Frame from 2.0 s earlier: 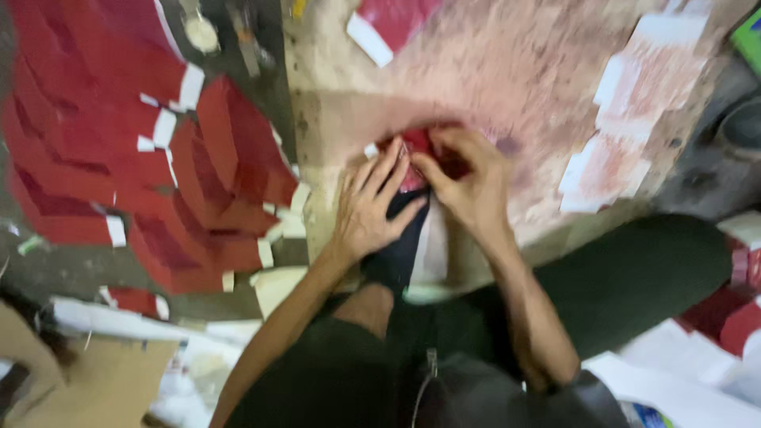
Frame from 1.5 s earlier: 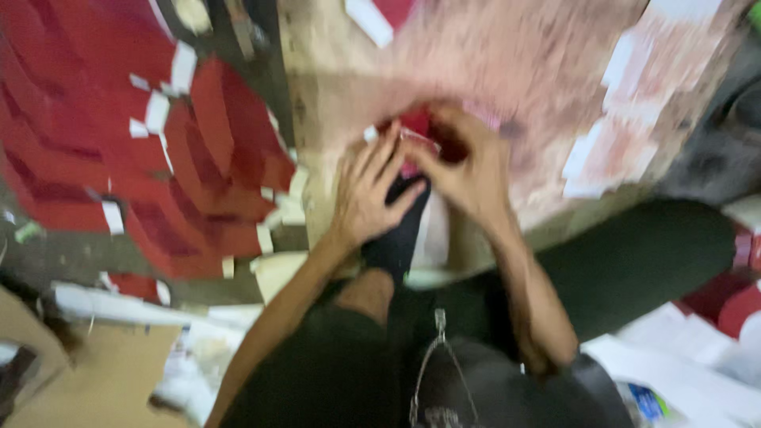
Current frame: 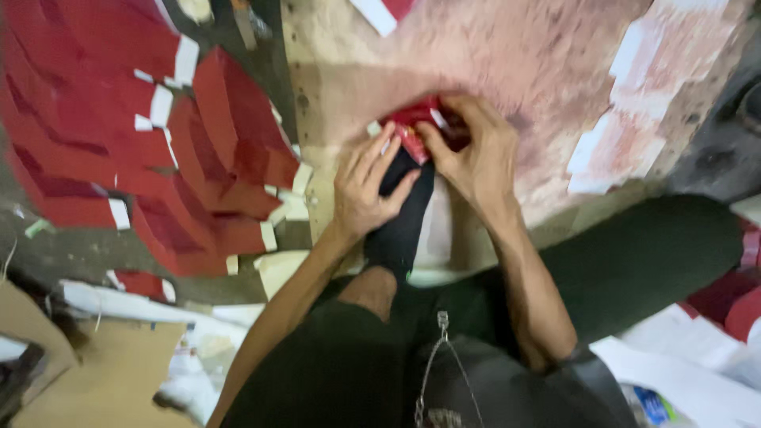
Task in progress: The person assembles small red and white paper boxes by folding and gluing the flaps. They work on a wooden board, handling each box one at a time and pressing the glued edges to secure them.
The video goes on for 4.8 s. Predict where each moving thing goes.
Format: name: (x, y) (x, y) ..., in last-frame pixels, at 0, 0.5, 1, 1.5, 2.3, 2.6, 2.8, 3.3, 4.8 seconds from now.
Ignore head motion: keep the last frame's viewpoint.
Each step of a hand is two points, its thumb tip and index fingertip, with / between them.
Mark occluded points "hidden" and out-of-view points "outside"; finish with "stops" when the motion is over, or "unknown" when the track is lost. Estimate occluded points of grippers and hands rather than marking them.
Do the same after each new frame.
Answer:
stack of red paper box blanks: (422, 124) (431, 123) (419, 131) (443, 124) (470, 127) stops
stack of red and white paper box blanks: (385, 11) (385, 11) (385, 11) (385, 11) (385, 11) outside outside (476, 174) (456, 154)
left hand: (414, 175)/(396, 139) (414, 169)/(403, 134) (398, 156)/(401, 141) (408, 155)/(395, 118) (471, 131)/(460, 106) outside outside (444, 173)/(435, 133) (403, 147)/(442, 121)
right hand: (425, 132)/(440, 107) (418, 139)/(442, 106) (421, 137)/(443, 111) (426, 155)/(445, 122) (514, 147)/(536, 125) (548, 141)/(576, 121) (537, 135)/(555, 114) (475, 165)/(481, 152) (542, 145)/(550, 127)

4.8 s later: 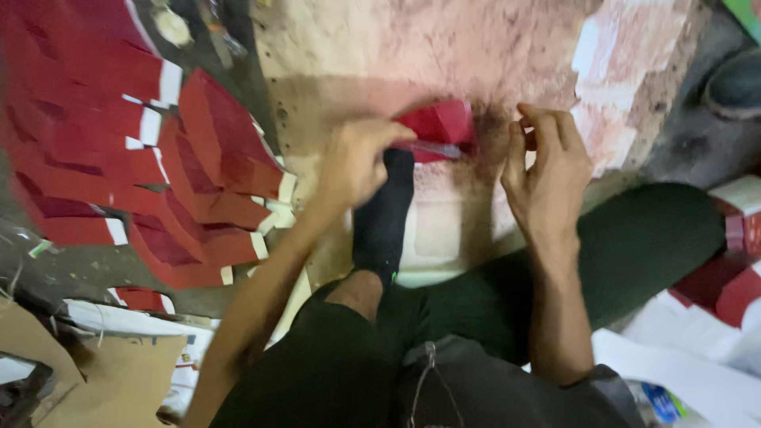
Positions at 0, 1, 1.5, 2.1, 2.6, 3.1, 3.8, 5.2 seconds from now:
stack of red and white paper box blanks: (422, 149) (417, 165) (423, 168) (421, 147) (419, 162) (411, 166) (405, 150) (402, 138)
left hand: (382, 150)/(415, 123) (380, 178)/(406, 145) (385, 179)/(412, 146) (384, 184)/(411, 150) (381, 182)/(410, 147) (379, 192)/(407, 149) (376, 189)/(403, 151) (375, 178)/(392, 145)
right hand: (512, 138)/(518, 121) (441, 149)/(453, 132) (456, 136)/(472, 122) (447, 143)/(461, 125) (449, 142)/(462, 130) (441, 140)/(451, 126) (431, 150)/(447, 130) (428, 141)/(440, 121)

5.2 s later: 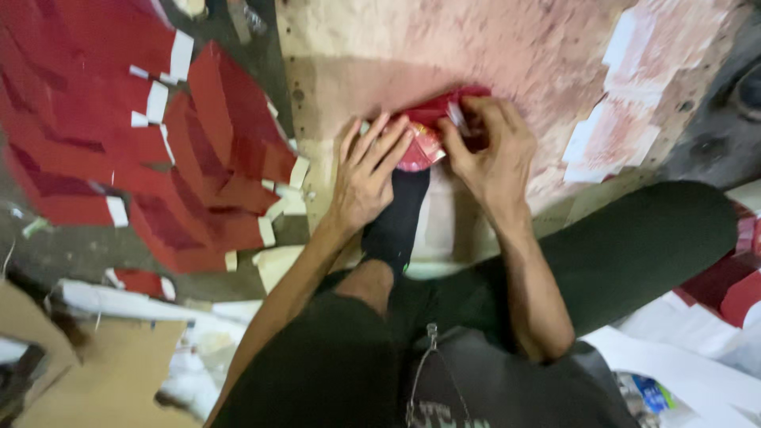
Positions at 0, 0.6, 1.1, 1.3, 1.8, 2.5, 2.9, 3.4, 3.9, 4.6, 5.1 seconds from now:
stack of red and white paper box blanks: (424, 139) (420, 156) (411, 173) (417, 178) (408, 162) (404, 159) (410, 136) (404, 134) (401, 132) (407, 137) (402, 133)
left hand: (385, 176)/(406, 143) (391, 168)/(405, 134) (402, 193)/(399, 152) (404, 203)/(398, 160) (401, 188)/(391, 145) (402, 186)/(387, 142) (405, 188)/(397, 158) (404, 189)/(387, 145) (401, 186)/(382, 141) (401, 182)/(382, 141) (396, 180)/(378, 147)
right hand: (445, 141)/(459, 122) (443, 133)/(453, 114) (426, 147)/(434, 129) (430, 148)/(438, 133) (425, 134)/(434, 117) (417, 139)/(427, 116) (408, 151)/(428, 118) (407, 148)/(421, 121) (395, 159)/(411, 123) (398, 145)/(418, 110) (408, 143)/(416, 122)

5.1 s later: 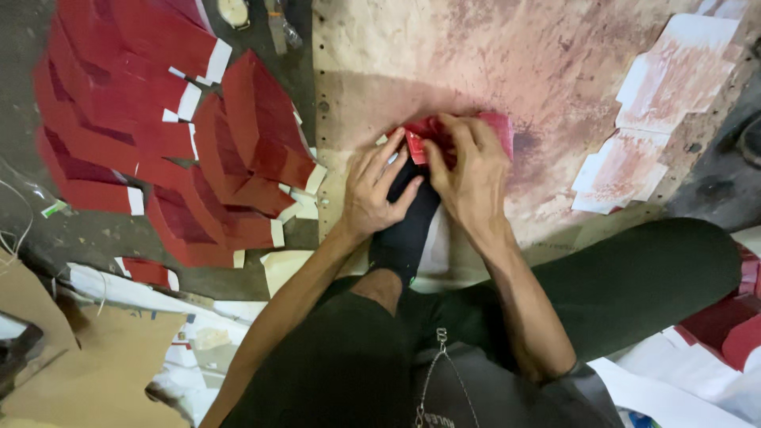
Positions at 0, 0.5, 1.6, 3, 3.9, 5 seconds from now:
stack of red and white paper box blanks: (428, 140) (427, 144) (446, 138) (459, 177) (467, 141) (457, 154)
left hand: (417, 185)/(404, 152) (405, 169)/(401, 140) (419, 160)/(419, 126) (450, 181)/(458, 165) (449, 191)/(467, 134) (454, 152)/(453, 128)
right hand: (434, 150)/(443, 130) (430, 147)/(440, 128) (427, 160)/(436, 133) (489, 166)/(497, 144) (435, 195)/(489, 132) (462, 193)/(512, 158)

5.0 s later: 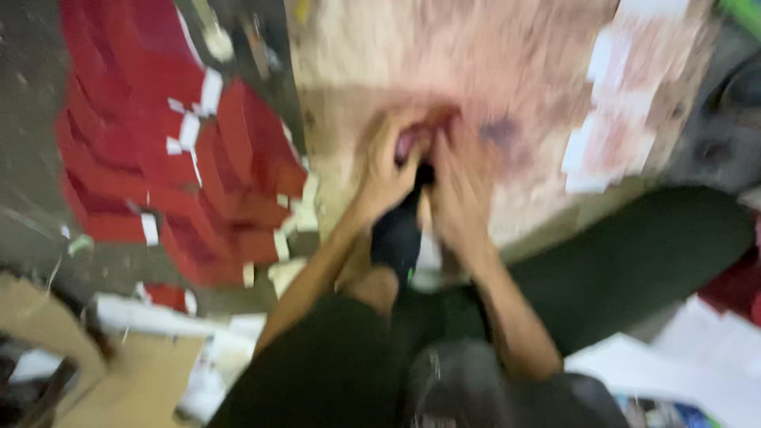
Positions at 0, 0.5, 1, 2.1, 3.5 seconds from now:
stack of red and white paper box blanks: (426, 134) (448, 127) (450, 125) (424, 143) outside
left hand: (423, 133)/(418, 109) (434, 150)/(431, 118) (440, 143)/(441, 119) (426, 136)/(433, 126) outside
right hand: (440, 174)/(475, 129) (472, 143)/(477, 109) (495, 112)/(484, 106) (446, 120)/(459, 83) unknown

